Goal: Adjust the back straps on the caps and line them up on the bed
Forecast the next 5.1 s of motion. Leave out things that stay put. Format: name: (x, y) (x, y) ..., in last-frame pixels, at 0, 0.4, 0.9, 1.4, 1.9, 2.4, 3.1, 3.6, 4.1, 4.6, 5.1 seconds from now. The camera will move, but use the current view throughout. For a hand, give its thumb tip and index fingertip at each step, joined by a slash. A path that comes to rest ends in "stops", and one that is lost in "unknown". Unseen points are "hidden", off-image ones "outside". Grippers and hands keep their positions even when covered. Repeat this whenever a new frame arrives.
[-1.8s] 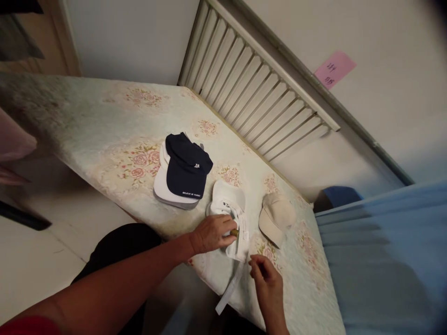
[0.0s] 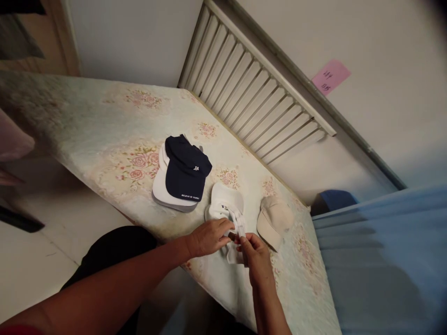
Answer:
right hand: (241, 236)/(239, 242) (235, 233)/(238, 241) (238, 232)/(243, 240) (237, 234)/(242, 237) (240, 232)/(243, 235) (259, 220)/(258, 225) (245, 230)/(245, 237) (243, 230)/(243, 237) (243, 228)/(241, 235) (240, 231)/(238, 235) (236, 231)/(236, 235)

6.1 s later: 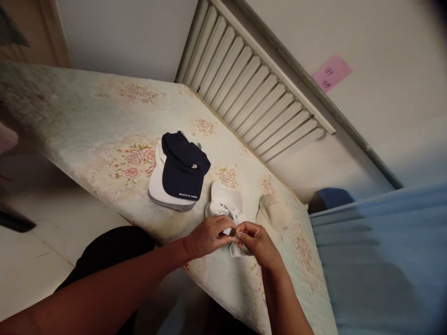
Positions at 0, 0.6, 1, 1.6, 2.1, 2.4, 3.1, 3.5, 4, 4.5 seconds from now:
white baseball cap with metal buckle: (228, 214) (228, 213) (229, 216) (228, 218) (230, 223) (232, 237) (233, 249) (231, 252) (228, 252) (226, 254)
left hand: (236, 239)/(235, 233) (233, 237)/(238, 223) (225, 222)/(234, 217) (225, 222)/(231, 224) (227, 240)/(233, 241) (220, 259)/(230, 258) (231, 311)/(222, 310) (218, 304)/(215, 311) (207, 308)/(206, 314) (201, 304)/(202, 309)
right hand: (236, 233)/(237, 238) (238, 234)/(239, 241) (243, 235)/(244, 241) (243, 245)/(239, 238) (241, 260)/(237, 255) (249, 283)/(247, 262) (261, 285)/(251, 287) (261, 283)/(254, 271) (252, 295)/(243, 283) (253, 297)/(247, 298)

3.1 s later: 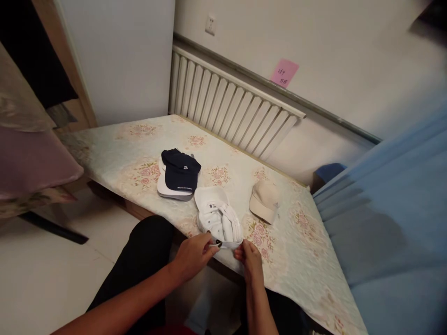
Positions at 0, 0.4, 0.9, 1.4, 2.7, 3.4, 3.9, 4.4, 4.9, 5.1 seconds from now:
left hand: (216, 247)/(211, 249) (210, 249)/(209, 254) (204, 253)/(204, 258) (200, 253)/(202, 257) (202, 251)/(202, 255) (198, 243)/(198, 248) (199, 240)/(202, 243) (199, 234)/(199, 238) (196, 233)/(196, 234) (196, 233)/(196, 234)
right hand: (245, 238)/(241, 245) (242, 235)/(239, 231) (238, 245)/(230, 239) (236, 243)/(231, 245) (207, 254)/(203, 253) (211, 253)/(209, 252) (215, 253)/(210, 250) (233, 244)/(229, 247) (235, 241)/(229, 239) (236, 241)/(229, 238)

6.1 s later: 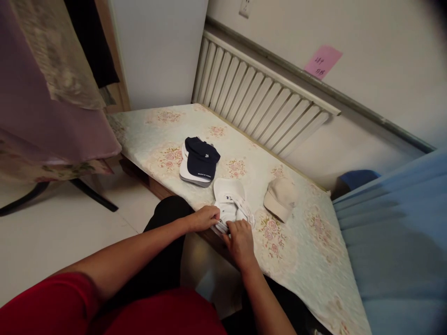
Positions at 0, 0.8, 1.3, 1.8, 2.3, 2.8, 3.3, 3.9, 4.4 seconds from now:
left hand: (216, 221)/(216, 222) (216, 223)/(216, 224) (215, 225)/(216, 226) (217, 225)/(217, 226) (216, 227)/(223, 224) (221, 226)/(225, 228) (221, 231)/(226, 231) stops
right hand: (226, 233)/(226, 225) (225, 236)/(226, 226) (228, 235)/(226, 230) (223, 231)/(223, 230) (225, 229)/(223, 229) (229, 230)/(227, 232) (230, 235)/(228, 236) (230, 236)/(228, 235) (230, 238)/(228, 241)

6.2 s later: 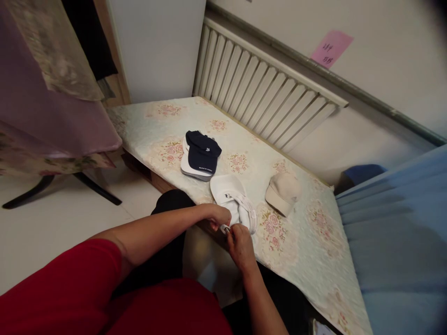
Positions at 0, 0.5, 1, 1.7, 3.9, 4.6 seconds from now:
right hand: (232, 232)/(230, 235) (230, 232)/(228, 235) (240, 230)/(238, 233) (242, 226)/(242, 229) (243, 226)/(237, 226) (259, 231)/(255, 222)

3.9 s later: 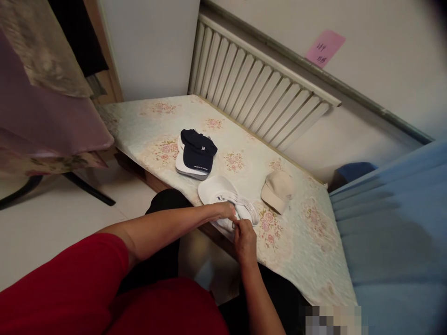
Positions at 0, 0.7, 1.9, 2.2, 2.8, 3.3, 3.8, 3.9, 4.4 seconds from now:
right hand: (239, 225)/(233, 225) (255, 230)/(250, 221) (245, 231)/(240, 228) (245, 231)/(240, 227) (241, 233)/(236, 228) (239, 234)/(233, 229) (237, 230)/(233, 228) (239, 228)/(237, 224) (236, 234)/(234, 231)

